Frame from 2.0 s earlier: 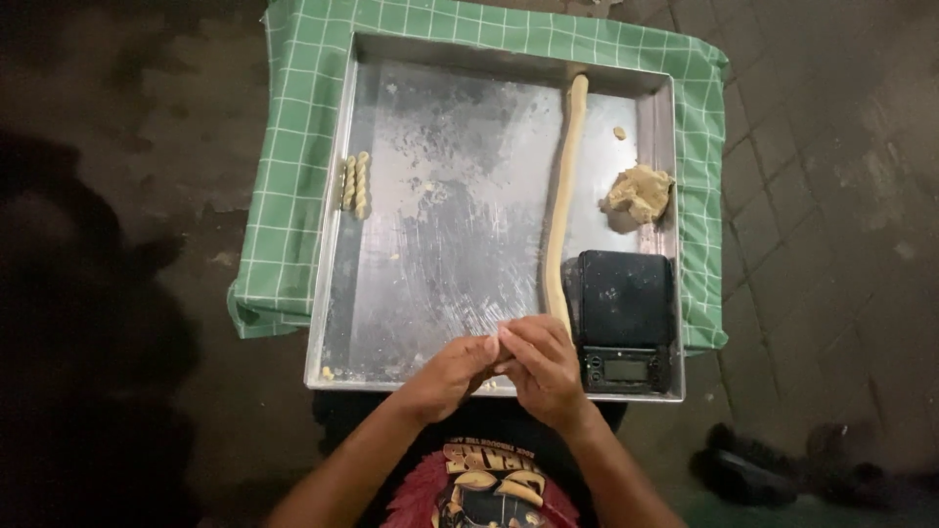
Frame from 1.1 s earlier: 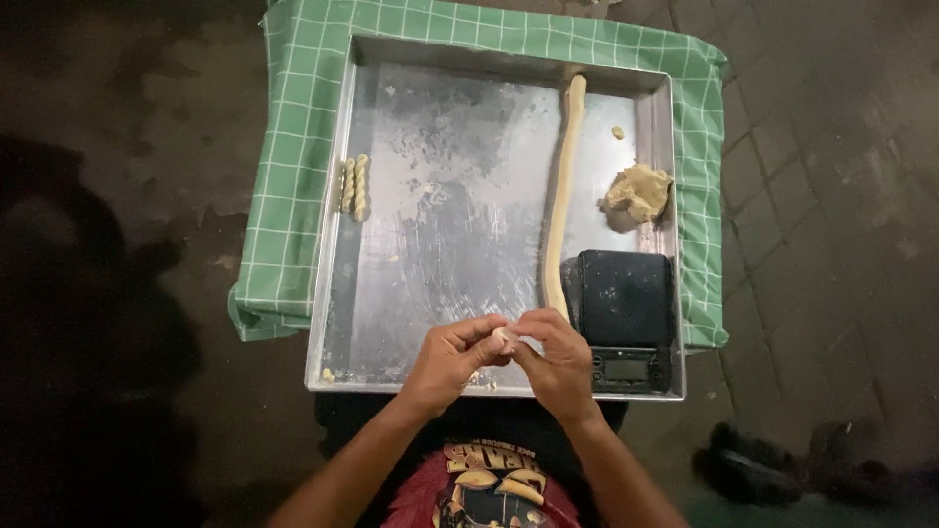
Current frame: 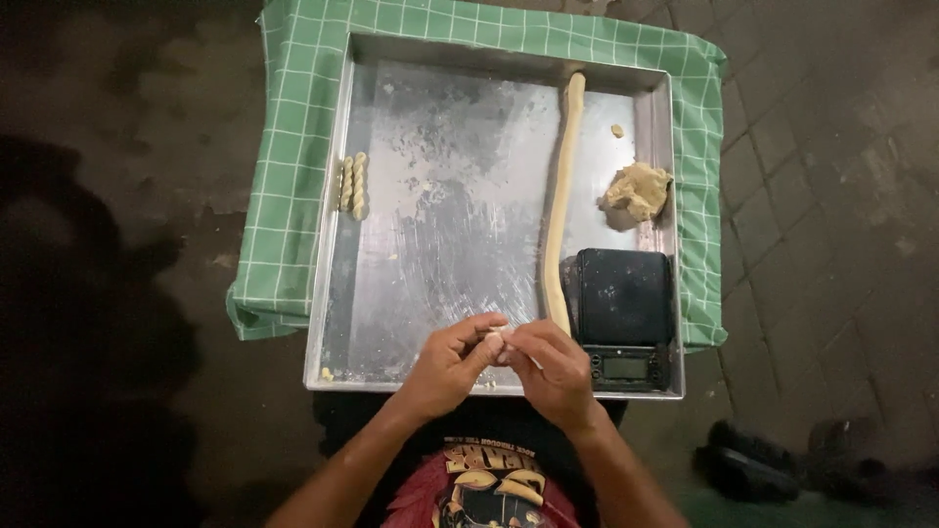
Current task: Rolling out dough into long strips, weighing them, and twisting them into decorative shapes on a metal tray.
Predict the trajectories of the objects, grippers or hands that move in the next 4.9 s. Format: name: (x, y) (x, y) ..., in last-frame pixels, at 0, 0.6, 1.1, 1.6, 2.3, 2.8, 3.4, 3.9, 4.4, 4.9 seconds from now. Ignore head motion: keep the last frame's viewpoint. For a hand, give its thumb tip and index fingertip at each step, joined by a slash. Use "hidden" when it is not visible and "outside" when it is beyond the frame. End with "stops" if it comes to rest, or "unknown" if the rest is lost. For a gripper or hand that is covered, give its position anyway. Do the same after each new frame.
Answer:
small piece of pale dough: (497, 336) (499, 343) (492, 318) (488, 298) (490, 297) (490, 297) (490, 297) (490, 297) (488, 302) (487, 308)
left hand: (502, 340)/(511, 326) (511, 342)/(512, 340) (504, 333)/(506, 324) (473, 317)/(465, 298) (471, 325)/(469, 315) (467, 320)/(466, 310) (465, 319)/(468, 309) (467, 321)/(466, 309) (433, 289)/(435, 282) (441, 298)/(440, 289)
right hand: (501, 349)/(501, 336) (503, 350)/(503, 342) (499, 343)/(500, 328) (492, 303)/(490, 294) (500, 322)/(503, 323) (477, 369)/(489, 370) (497, 354)/(498, 358) (567, 255)/(559, 243) (445, 280)/(467, 234) (436, 254)/(461, 206)

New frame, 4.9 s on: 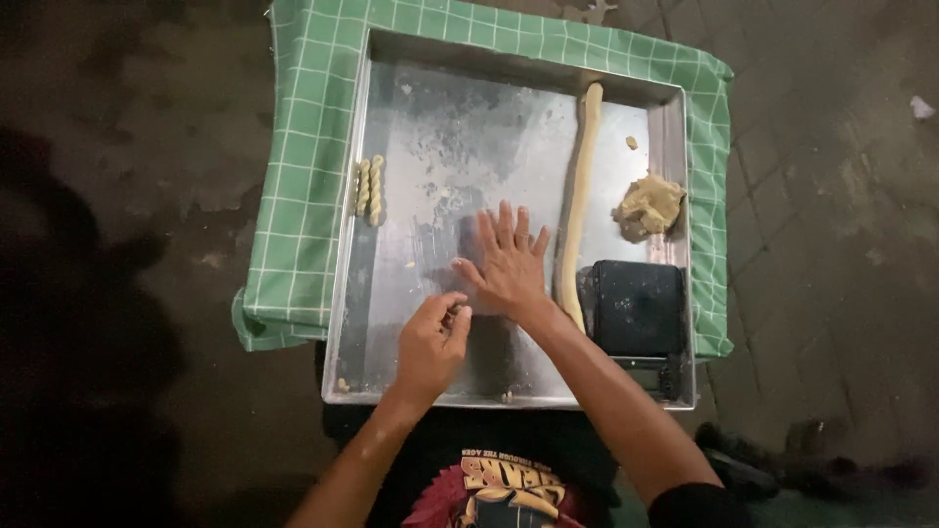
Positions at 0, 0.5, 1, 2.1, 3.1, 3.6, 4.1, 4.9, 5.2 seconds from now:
left hand: (468, 310)/(465, 300) (512, 335)/(511, 320) (500, 311)/(498, 306) (448, 327)/(444, 308) (445, 312)/(446, 304) stops
right hand: (456, 262)/(481, 214) (549, 280)/(518, 237) (576, 290)/(560, 223) (464, 268)/(486, 230) (450, 317)/(477, 265) (453, 318)/(473, 254) (460, 274)/(489, 226) (462, 224)/(492, 178) (454, 299)/(477, 251)

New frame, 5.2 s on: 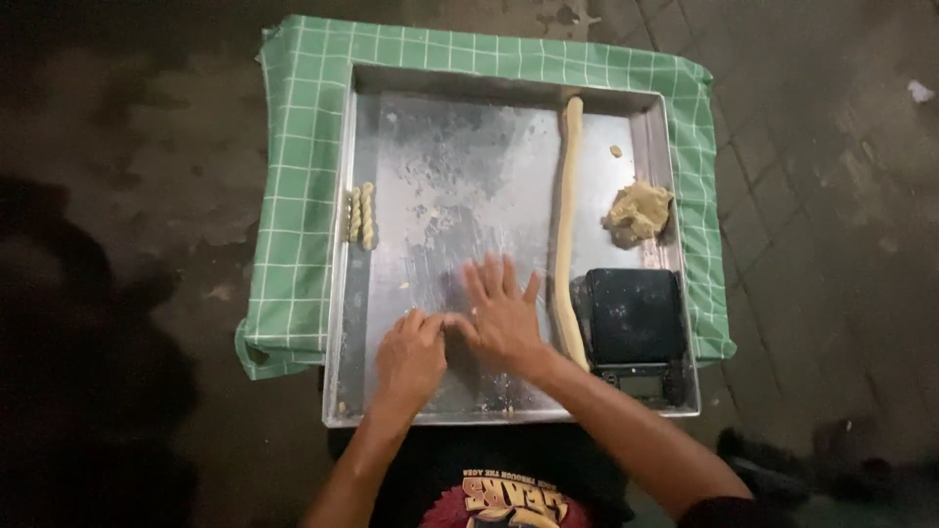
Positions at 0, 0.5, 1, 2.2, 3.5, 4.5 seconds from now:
left hand: (440, 332)/(442, 324) (442, 334)/(443, 329) (441, 333)/(443, 330) (443, 335)/(443, 334) (491, 370)/(498, 319) (479, 351)/(485, 292)
right hand: (446, 317)/(467, 268) (448, 341)/(464, 286) (445, 278)/(464, 231) (444, 286)/(468, 235) (477, 382)/(491, 316) (474, 351)/(495, 294)

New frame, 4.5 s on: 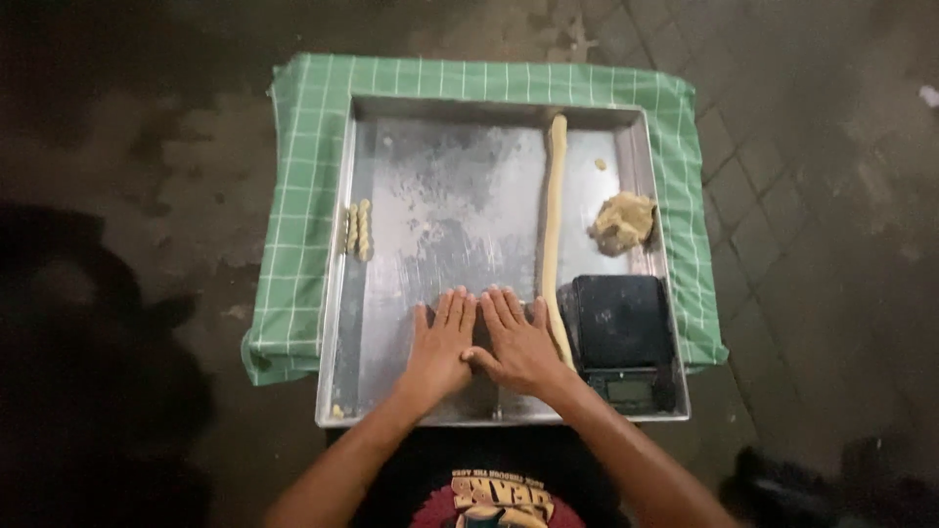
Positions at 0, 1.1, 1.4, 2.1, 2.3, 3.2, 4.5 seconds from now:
left hand: (468, 355)/(473, 298) (462, 379)/(470, 318) (459, 348)/(466, 291) (482, 357)/(478, 304) (469, 341)/(475, 291) (464, 359)/(461, 302) (462, 336)/(470, 286)
right hand: (462, 354)/(483, 300) (457, 381)/(476, 316) (455, 347)/(475, 295) (460, 357)/(478, 300) (458, 342)/(478, 287) (457, 361)/(478, 303) (461, 334)/(477, 285)

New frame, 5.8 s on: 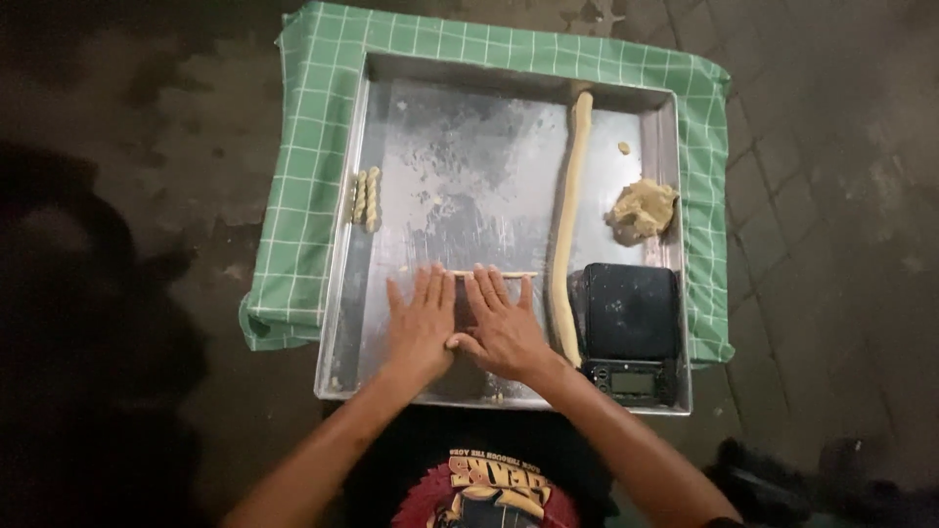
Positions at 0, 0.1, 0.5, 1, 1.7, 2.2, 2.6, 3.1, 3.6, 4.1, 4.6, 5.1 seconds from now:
left hand: (460, 343)/(449, 275) (459, 326)/(450, 267) (464, 320)/(446, 264) (489, 326)/(486, 278) (478, 324)/(483, 268) (453, 331)/(455, 267) (447, 335)/(445, 272) (472, 327)/(451, 272) (474, 332)/(479, 274) (443, 341)/(446, 276) (447, 336)/(433, 279) (464, 339)/(429, 281)
right hand: (446, 341)/(467, 281) (450, 328)/(468, 273) (449, 322)/(468, 270) (471, 334)/(491, 280) (473, 320)/(495, 268) (449, 329)/(472, 271) (441, 333)/(463, 273) (460, 331)/(488, 276) (479, 322)/(507, 273) (436, 345)/(457, 281) (438, 333)/(458, 274) (482, 343)/(508, 289)

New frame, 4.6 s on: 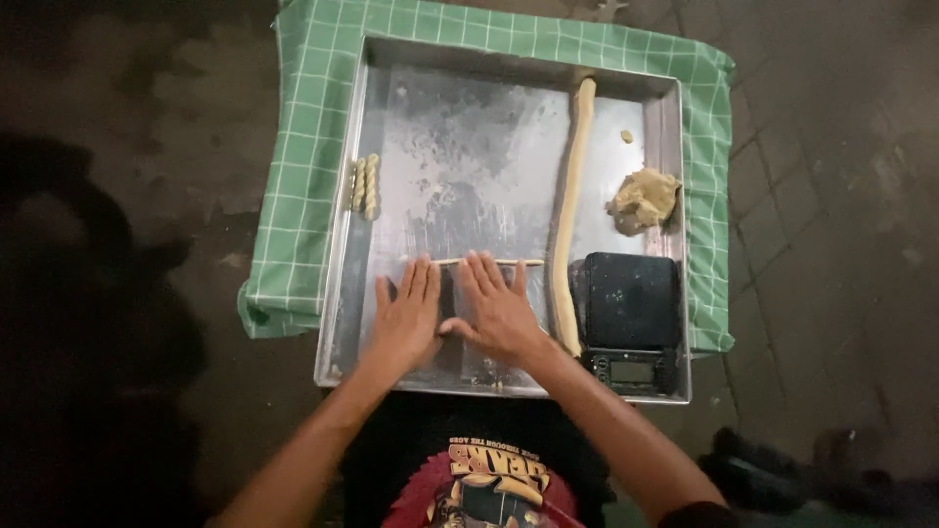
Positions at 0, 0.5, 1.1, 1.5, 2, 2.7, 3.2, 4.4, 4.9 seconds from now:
left hand: (448, 326)/(434, 269) (464, 329)/(430, 271) (489, 329)/(469, 272) (481, 325)/(473, 267) (474, 322)/(451, 262) (456, 299)/(421, 246) (450, 317)/(461, 251) (452, 297)/(420, 254) (466, 305)/(433, 261)
right hand: (439, 323)/(459, 264) (483, 333)/(509, 280) (483, 326)/(509, 275) (479, 321)/(502, 273) (465, 320)/(491, 270) (495, 295)/(525, 250) (449, 309)/(471, 253) (512, 296)/(527, 262) (489, 315)/(519, 263)

